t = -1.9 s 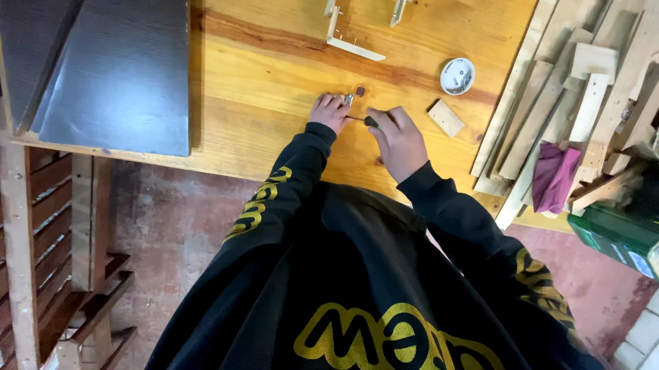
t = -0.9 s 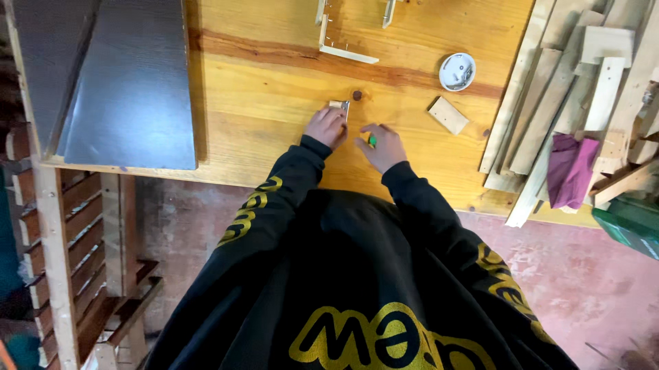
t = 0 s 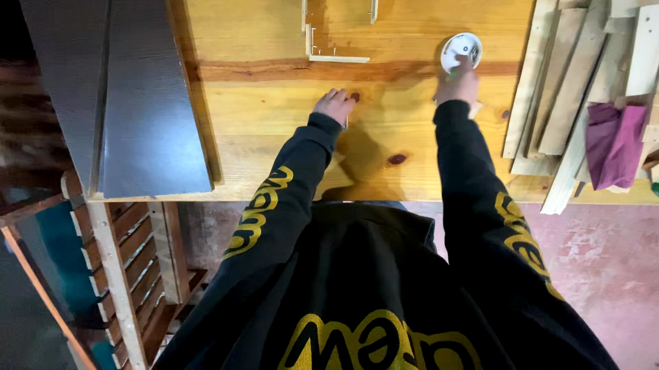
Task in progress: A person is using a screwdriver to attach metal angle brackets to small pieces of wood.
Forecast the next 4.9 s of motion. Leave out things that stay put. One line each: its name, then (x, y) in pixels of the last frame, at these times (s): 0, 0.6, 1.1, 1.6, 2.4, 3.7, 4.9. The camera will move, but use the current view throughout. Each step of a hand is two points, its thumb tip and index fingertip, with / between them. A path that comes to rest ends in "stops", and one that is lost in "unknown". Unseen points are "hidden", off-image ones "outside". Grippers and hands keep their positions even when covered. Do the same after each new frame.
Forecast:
green and black screwdriver: (453, 71) (388, 139) (497, 150) (522, 141) (489, 145) (383, 100) (350, 114)
metal angle bracket: (304, 109) (279, 106) (241, 60) (234, 50) stops
small wooden block: (344, 121) (337, 111) (453, 97) (461, 99) (488, 92) stops
long pale wood piece: (340, 59) (340, 59) (340, 59) (340, 59) (361, 99) (364, 134) (373, 134)
small wooden block: (308, 40) (308, 40) (308, 40) (308, 40) (356, 77) (365, 118) (367, 117)
metal angle bracket: (313, 52) (313, 52) (313, 52) (313, 52) hidden (352, 122) (357, 127)
left hand: (346, 104)/(350, 101) (283, 114)/(271, 108) (240, 68)/(237, 62) (259, 70)/(253, 60) (356, 99)/(358, 92) (359, 112)/(352, 110) (361, 110)/(354, 106)
right hand: (443, 71)/(455, 58) (328, 125)/(348, 95) (457, 115)/(464, 88) (463, 112)/(471, 90) (475, 141)/(490, 136) (376, 103)/(385, 94) (359, 120)/(358, 117)

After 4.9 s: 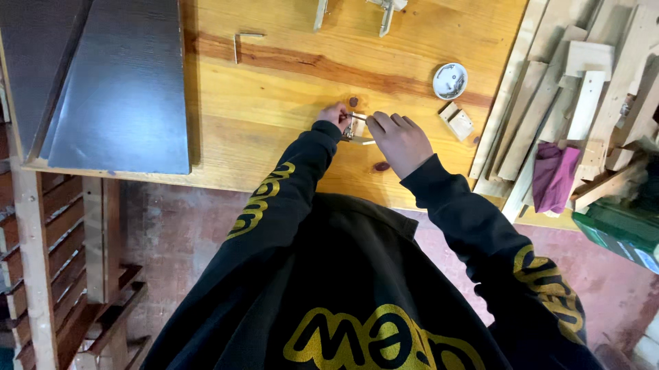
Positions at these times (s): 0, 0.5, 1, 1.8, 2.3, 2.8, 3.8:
green and black screwdriver: (366, 119) (380, 119) (376, 122) (373, 122) (376, 130) (379, 125) (388, 124)
long pale wood piece: (361, 142) (374, 139) (371, 132) stops
small wooden block: (357, 125) (362, 123) (361, 112) stops
metal angle bracket: (348, 134) (354, 131) (363, 128) (364, 126) (359, 123) (363, 126) (366, 126)
right hand: (373, 126)/(373, 123) (383, 117)/(388, 107) (378, 119)/(392, 107) (384, 121)/(384, 121) (373, 140)/(380, 120) (378, 130)/(390, 119) (387, 128)/(397, 115)

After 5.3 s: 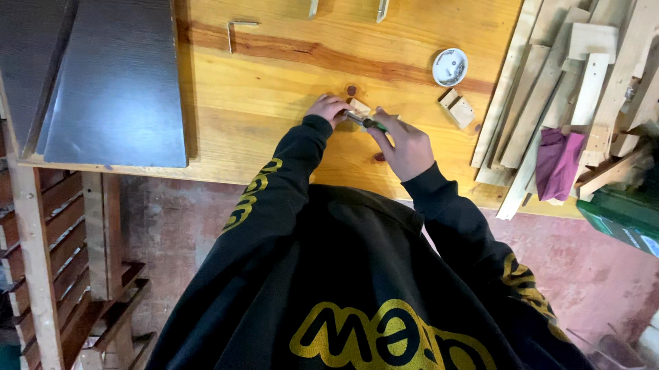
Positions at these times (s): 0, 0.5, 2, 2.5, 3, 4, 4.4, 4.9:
green and black screwdriver: (369, 123) (370, 118) (375, 124) (404, 135) (378, 153) (466, 122) (457, 111) (450, 75)
long pale wood piece: (367, 127) (368, 126) (380, 108) (385, 109) (393, 108) (403, 108) (390, 104) (376, 75)
metal angle bracket: (354, 117) (361, 122) (350, 117) (364, 116) (372, 114) (381, 112) (366, 109) (365, 88)
left hand: (350, 116)/(352, 107) (349, 118)/(351, 108) (346, 112)/(342, 109) (356, 118)/(351, 106) (367, 142)/(365, 140) (382, 112)/(385, 103) (357, 123)/(363, 103) (359, 112)/(368, 100)
right hand: (367, 131)/(372, 118) (380, 123)/(378, 116) (369, 130)/(373, 113) (388, 131)/(392, 130) (367, 153)/(373, 150) (407, 122)/(413, 89) (403, 115)/(403, 95) (396, 66)/(381, 59)

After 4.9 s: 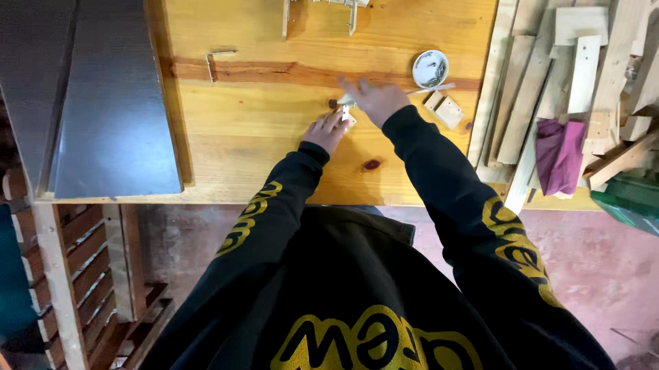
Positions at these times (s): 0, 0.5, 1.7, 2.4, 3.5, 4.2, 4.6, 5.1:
green and black screwdriver: (417, 92) (404, 130) (360, 105) (342, 112) (357, 110) (353, 114) (360, 109) (392, 98)
left hand: (344, 131)/(350, 119) (345, 136)/(348, 113) (347, 123)/(348, 116) (348, 120)/(347, 107) (346, 117)/(343, 114) (347, 118)/(345, 112) (352, 115)/(347, 111) (352, 114)/(345, 110)
right hand: (364, 89)/(347, 84) (398, 121)/(413, 116) (358, 106)/(376, 102) (351, 112)/(353, 112) (352, 114)/(361, 99) (351, 120)/(356, 110) (355, 115)/(359, 94) (376, 100)/(378, 96)

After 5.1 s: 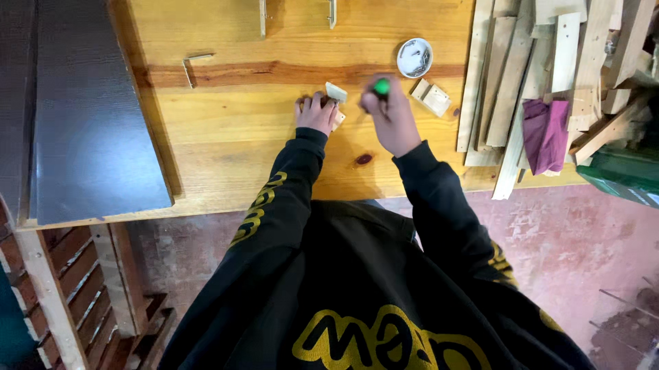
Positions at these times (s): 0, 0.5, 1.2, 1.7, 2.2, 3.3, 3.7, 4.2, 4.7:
green and black screwdriver: (380, 89) (359, 120) (405, 107) (402, 86) (382, 134) (442, 97) (426, 121) (362, 111) (357, 117)
long pale wood piece: (336, 92) (338, 89) (352, 64) (353, 60) (332, 85) (330, 102) stops
small wooden block: (338, 119) (338, 117) (339, 118) (339, 119) (369, 126) (417, 103) (411, 103) stops
metal angle bracket: (336, 105) (334, 102) (349, 84) (353, 77) (325, 103) (317, 118) stops
left hand: (338, 107)/(331, 103) (334, 115)/(325, 114) (354, 115)/(351, 100) (349, 92)/(348, 88) (321, 115)/(318, 109) (312, 127)/(307, 105) (318, 122)/(311, 107) (321, 117)/(318, 113) (321, 116)/(317, 113)
right hand: (364, 92)/(366, 89) (345, 122)/(349, 115) (391, 105)/(394, 106) (399, 87)/(403, 84) (375, 144)/(383, 124) (434, 115)/(444, 74) (407, 121)/(415, 114) (356, 111)/(361, 105) (355, 118)/(358, 112)

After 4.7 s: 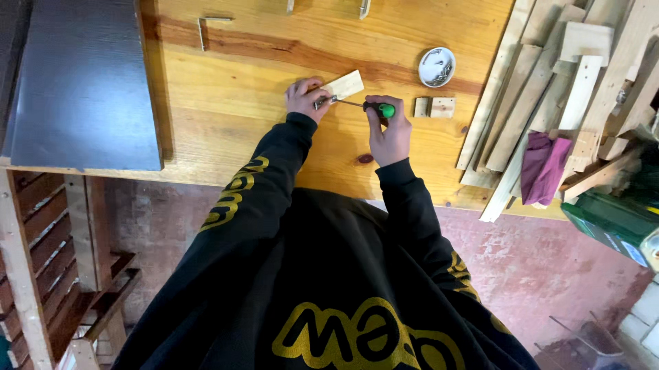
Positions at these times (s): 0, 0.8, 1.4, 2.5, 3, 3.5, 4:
green and black screwdriver: (373, 107) (370, 113) (371, 111) (366, 102) (355, 108) (397, 84) (374, 125)
left hand: (331, 99)/(327, 95) (330, 97)/(327, 95) (333, 97)/(328, 94) (332, 97)/(331, 94) (333, 96)/(331, 94) (332, 112)/(328, 79) (322, 111)/(325, 83)
right hand: (370, 108)/(375, 102) (366, 113)/(370, 108) (368, 113)/(371, 107) (369, 91)/(388, 112) (365, 118)/(359, 114) (411, 74)/(415, 66) (352, 104)/(356, 102)

